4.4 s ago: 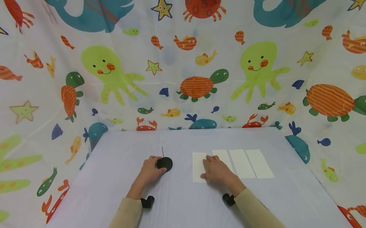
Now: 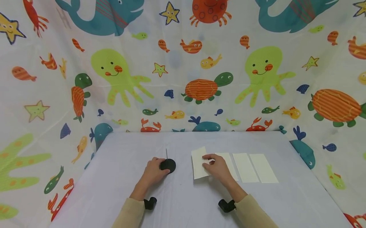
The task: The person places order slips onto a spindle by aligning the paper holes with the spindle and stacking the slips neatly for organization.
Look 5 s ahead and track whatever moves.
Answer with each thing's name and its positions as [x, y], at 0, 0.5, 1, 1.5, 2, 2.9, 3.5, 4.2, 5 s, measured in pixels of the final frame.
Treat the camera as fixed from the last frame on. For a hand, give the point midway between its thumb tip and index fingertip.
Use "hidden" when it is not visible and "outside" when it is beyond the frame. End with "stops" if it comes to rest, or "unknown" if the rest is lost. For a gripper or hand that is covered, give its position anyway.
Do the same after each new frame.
white paper order slip: [200, 163] [198, 160] [196, 158] [193, 155] [189, 153] [178, 154] [175, 156] stops
left hand: [163, 166] [162, 166] [163, 166] [161, 163] [159, 153] [161, 142] [163, 141] stops
right hand: [200, 163] [198, 160] [196, 158] [194, 155] [189, 154] [179, 154] [175, 156] [174, 158] [174, 159]

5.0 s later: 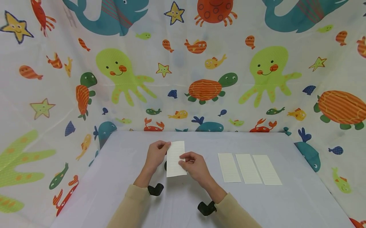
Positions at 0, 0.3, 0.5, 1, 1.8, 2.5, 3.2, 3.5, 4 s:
white paper order slip: [176, 158] [176, 159] [176, 163] [176, 167] [176, 174] stops
left hand: [166, 144] [166, 146] [166, 150] [166, 154] [167, 160] [166, 161] [167, 166] stops
right hand: [176, 160] [176, 161] [176, 164] [176, 171] [177, 180] [177, 182] [177, 183] [178, 184] [183, 183]

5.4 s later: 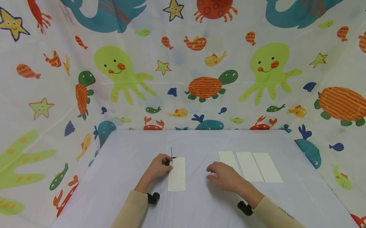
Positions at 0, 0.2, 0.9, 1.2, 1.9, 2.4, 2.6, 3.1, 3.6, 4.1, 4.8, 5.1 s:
white paper order slip: [229, 161] [229, 161] [229, 161] [229, 161] [229, 161] [228, 165] [228, 165] [227, 166] [228, 168] [229, 167] [226, 165] [224, 164]
right hand: [205, 176] [209, 174] [221, 168] [225, 167] [228, 166] [228, 166] [228, 166] [227, 167] [228, 167] [229, 164] [226, 163] [224, 163]

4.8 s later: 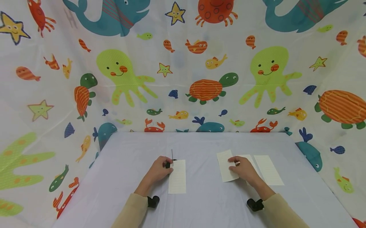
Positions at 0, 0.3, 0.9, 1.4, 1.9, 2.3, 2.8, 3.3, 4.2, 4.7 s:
white paper order slip: [227, 166] [225, 165] [218, 164] [212, 162] [207, 163] [204, 161] [198, 159] [194, 157] [182, 155] [179, 158]
left hand: [168, 167] [168, 167] [168, 167] [169, 167] [169, 167] [168, 167] [168, 167] [166, 161] [166, 143] [168, 144]
right hand: [227, 166] [225, 165] [217, 164] [212, 163] [207, 164] [203, 162] [198, 161] [194, 159] [182, 157] [178, 159]

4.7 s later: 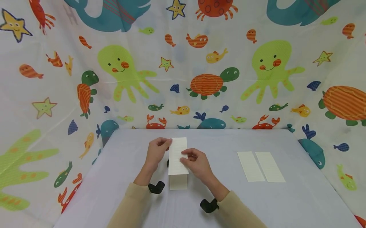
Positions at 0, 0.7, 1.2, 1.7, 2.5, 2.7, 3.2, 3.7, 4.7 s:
white paper order slip: [178, 156] [177, 156] [177, 156] [177, 159] [177, 167] [177, 168] [177, 171] stops
left hand: [168, 141] [167, 141] [167, 142] [168, 146] [168, 153] [168, 154] [168, 157] [168, 158] [169, 161]
right hand: [178, 157] [177, 156] [177, 157] [177, 162] [177, 171] [178, 173] [178, 176] stops

